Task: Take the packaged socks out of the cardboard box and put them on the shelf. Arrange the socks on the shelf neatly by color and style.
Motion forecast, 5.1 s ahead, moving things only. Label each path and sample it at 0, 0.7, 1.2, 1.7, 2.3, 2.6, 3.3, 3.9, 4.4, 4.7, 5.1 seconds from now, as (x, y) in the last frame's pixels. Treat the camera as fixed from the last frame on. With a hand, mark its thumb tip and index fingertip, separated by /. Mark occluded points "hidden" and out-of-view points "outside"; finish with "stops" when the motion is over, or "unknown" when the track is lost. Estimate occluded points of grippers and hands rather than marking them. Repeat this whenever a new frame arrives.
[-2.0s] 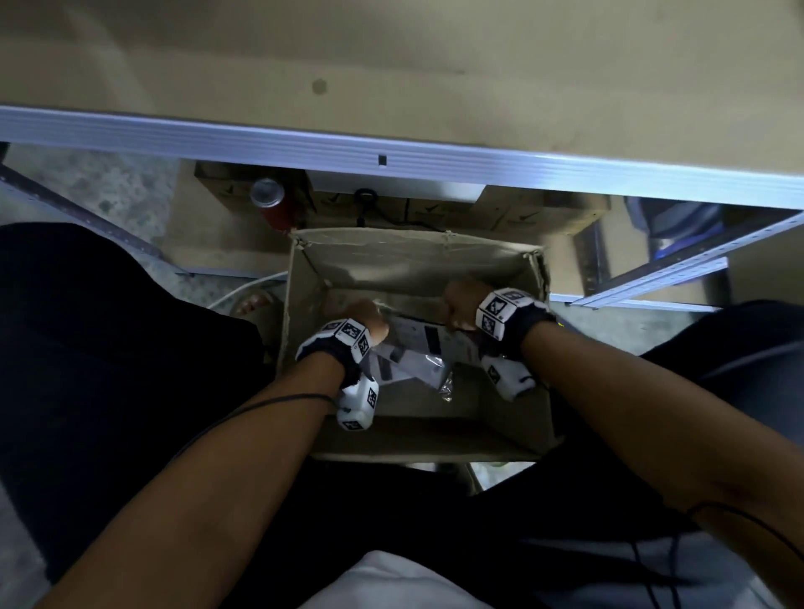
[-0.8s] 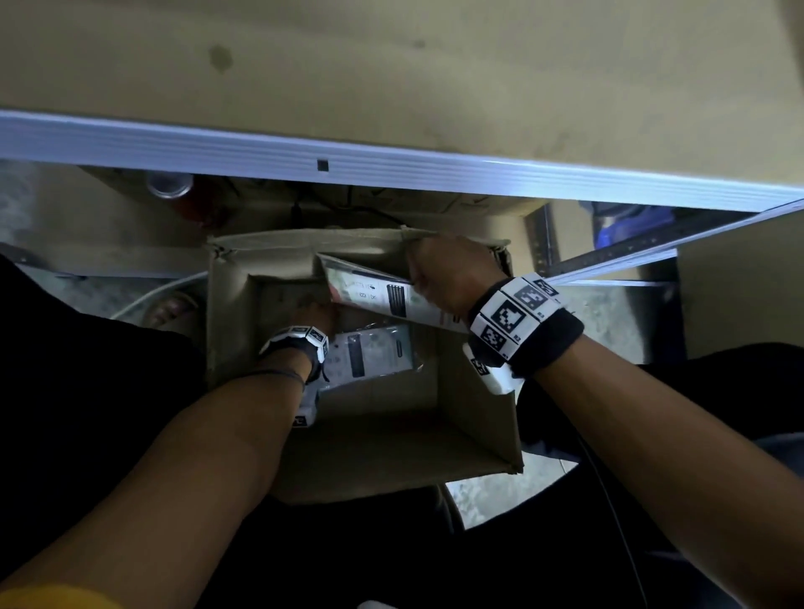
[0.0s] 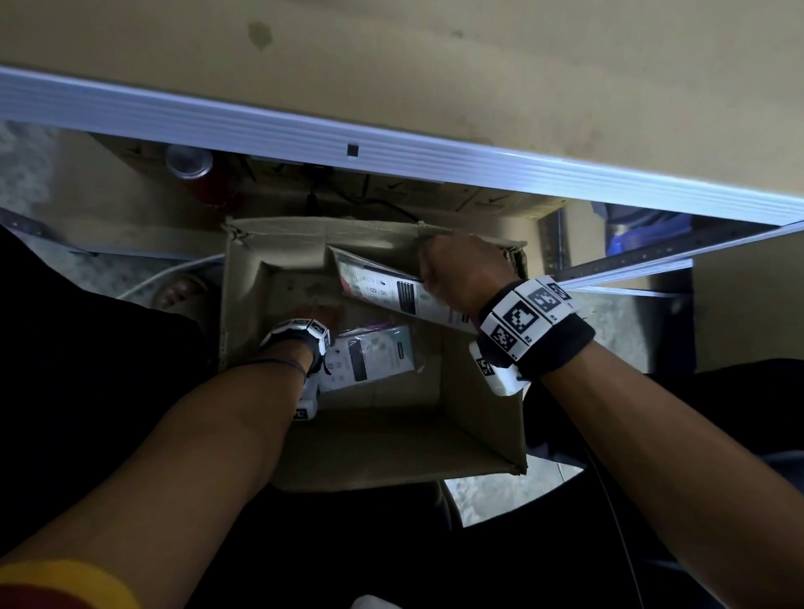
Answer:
pink and black sock packet: (404, 295) (407, 303) (417, 317) (584, 327) outside outside outside outside outside outside hidden
mint and white sock packets: (361, 358) (363, 347) (362, 331) (387, 267) outside outside outside outside outside outside outside
left hand: (326, 334)/(329, 316) (352, 331)/(349, 325) (348, 341)/(353, 336) (351, 295)/(365, 322) unknown
right hand: (432, 275)/(425, 275) (438, 274)/(434, 278) (453, 289)/(438, 266) (755, 272)/(710, 266) outside outside outside outside outside outside unknown

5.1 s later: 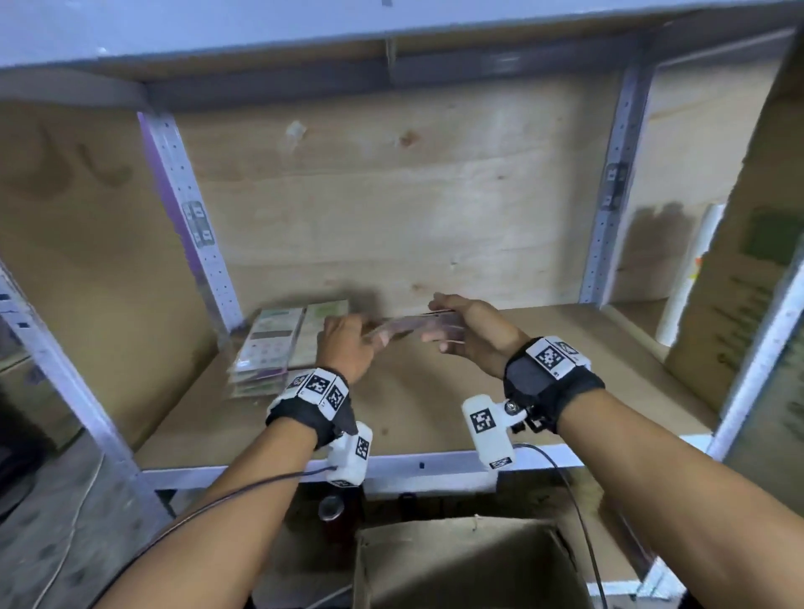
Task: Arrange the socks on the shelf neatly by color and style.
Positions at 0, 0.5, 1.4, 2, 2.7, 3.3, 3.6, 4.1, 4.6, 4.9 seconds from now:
pink and black sock packet: (415, 325) (464, 340) (462, 370) (493, 367) (500, 358) (521, 356) (550, 347) (572, 341) stops
left hand: (385, 336)/(380, 332) (455, 353)/(458, 347) (409, 305)/(400, 334) (435, 314)/(443, 344) (495, 377)/(483, 368) (517, 381)/(509, 370) (551, 373)/(542, 363) (574, 360)/(560, 353) (421, 322)/(417, 328) (320, 321)/(326, 335)
right hand: (438, 295)/(430, 308) (491, 344)/(489, 347) (505, 365)/(497, 360) (543, 362)/(541, 361) (518, 367)/(527, 372) (548, 377)/(557, 372) (582, 362)/(583, 359) (602, 356)/(605, 355) (525, 348)/(520, 350) (408, 350)/(407, 356)

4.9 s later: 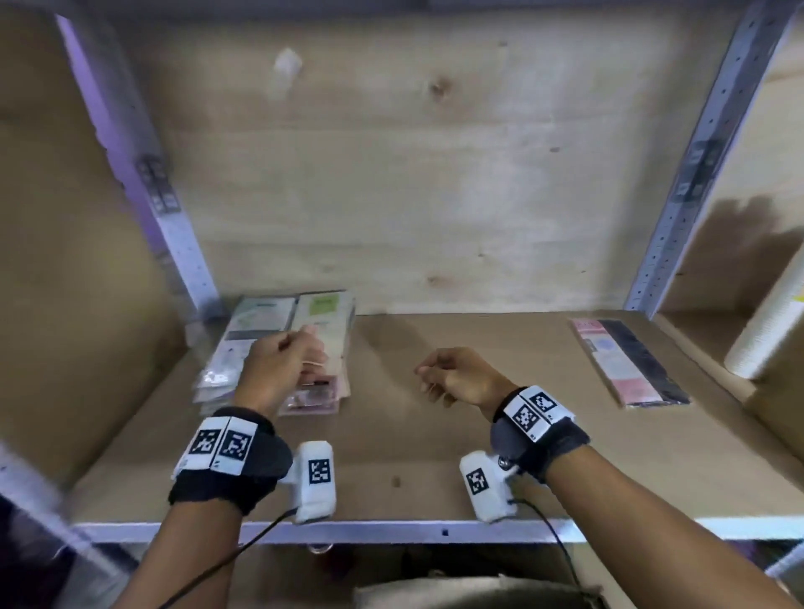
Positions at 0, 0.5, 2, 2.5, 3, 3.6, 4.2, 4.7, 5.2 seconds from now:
light green sock packet: (323, 329) (312, 337) (522, 396) (508, 412) (517, 378) (529, 376) (536, 384) (545, 361) (544, 357)
left hand: (311, 330)/(319, 348) (241, 336)/(252, 352) (483, 352)/(478, 354) (444, 348)/(452, 367) (487, 357)/(484, 370) (512, 411)/(498, 398) (525, 398)/(505, 377) (532, 369)/(515, 357) (533, 369)/(518, 358)
right hand: (423, 371)/(422, 379) (321, 361)/(338, 359) (561, 397)/(551, 377) (549, 408)/(546, 403) (561, 393)/(558, 387) (557, 405)/(568, 402) (569, 406)/(573, 389) (574, 389)/(572, 373) (578, 381)/(571, 368)

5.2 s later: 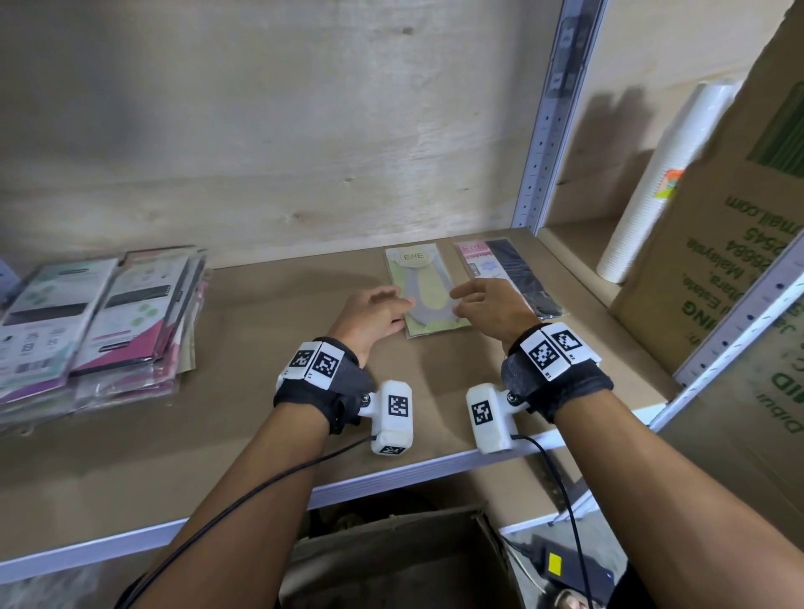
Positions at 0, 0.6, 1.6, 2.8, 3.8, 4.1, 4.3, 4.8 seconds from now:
pink and black sock packet: (133, 309) (133, 309) (184, 320) (391, 309) (385, 351) (395, 326) (402, 289) (428, 296)
left hand: (410, 304)/(399, 294) (247, 293)/(250, 286) (92, 339)/(102, 308) (373, 272)/(370, 272) (305, 268)/(313, 285) (279, 258)/(324, 300) (406, 326)/(403, 325) (417, 339)/(430, 333)
right hand: (458, 310)/(453, 297) (369, 316)/(363, 316) (202, 337)/(217, 317) (424, 310)/(417, 307) (431, 358)/(406, 339) (433, 329)/(414, 318) (436, 307)/(420, 292) (458, 336)/(448, 306)

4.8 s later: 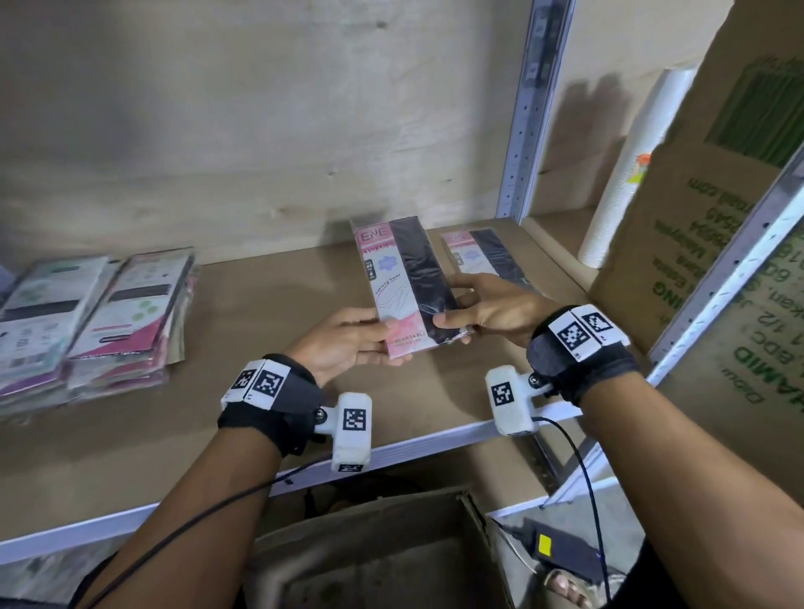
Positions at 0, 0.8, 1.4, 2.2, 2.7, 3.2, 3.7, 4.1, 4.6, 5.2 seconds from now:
pink and black sock packet: (410, 285) (483, 249) (489, 265) stops
pink and black sock packet: (134, 303) (134, 303) (134, 303) (134, 303) (134, 303) (172, 317) (288, 289) (309, 276) (329, 289) (331, 354)
left hand: (396, 325)/(410, 319) (481, 277)/(463, 274) (495, 284)/(470, 280) (229, 282)/(230, 291) outside/(7, 314) (42, 326)/(52, 317) (224, 317)/(221, 297) (269, 274)/(269, 284) (293, 274)/(293, 268) (236, 260)/(243, 295)
right hand: (436, 322)/(428, 293) (522, 270)/(528, 264) (537, 284)/(548, 278) (365, 308)/(363, 311) (133, 302)/(164, 314) (190, 331)/(194, 323) (299, 266)/(293, 272) (368, 242)/(357, 257) (353, 304)/(344, 299) (368, 347)/(356, 337)

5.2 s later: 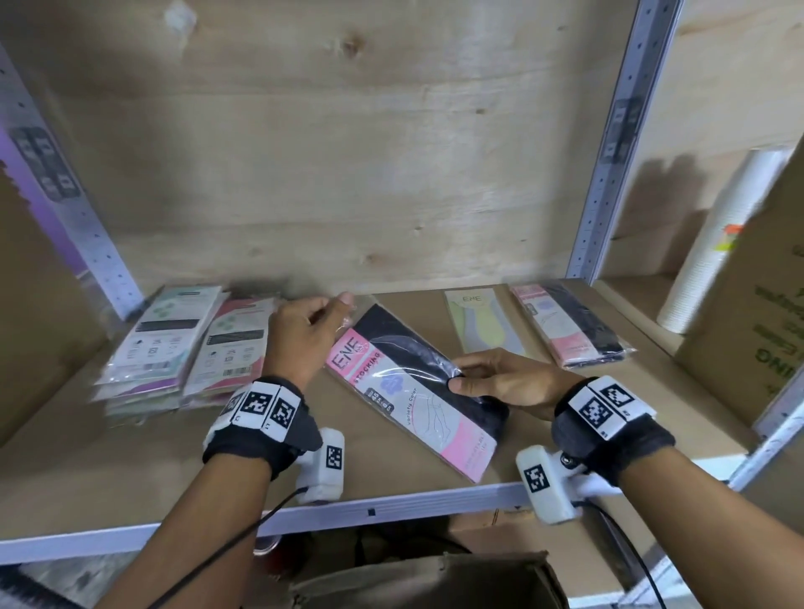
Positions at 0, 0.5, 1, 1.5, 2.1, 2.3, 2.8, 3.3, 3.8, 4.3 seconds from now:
pink and black sock packet: (416, 389) (411, 395) (423, 384) (457, 341) (510, 291) (540, 275) (569, 311) stops
left hand: (346, 294)/(346, 325) (330, 304)/(328, 347) (290, 298)/(333, 341) (435, 395)/(434, 388) (497, 334)/(493, 327) (537, 319)/(520, 311) (581, 341)/(549, 330) (577, 328)/(547, 328) (380, 308)/(376, 317) (172, 306)/(186, 326)
right hand: (453, 386)/(438, 375) (452, 385)/(437, 370) (468, 383)/(453, 376) (482, 367)/(477, 357) (546, 326)/(540, 307) (586, 305)/(584, 288) (616, 332)/(611, 329) (615, 335)/(613, 329) (492, 345)/(484, 346) (279, 337)/(292, 344)

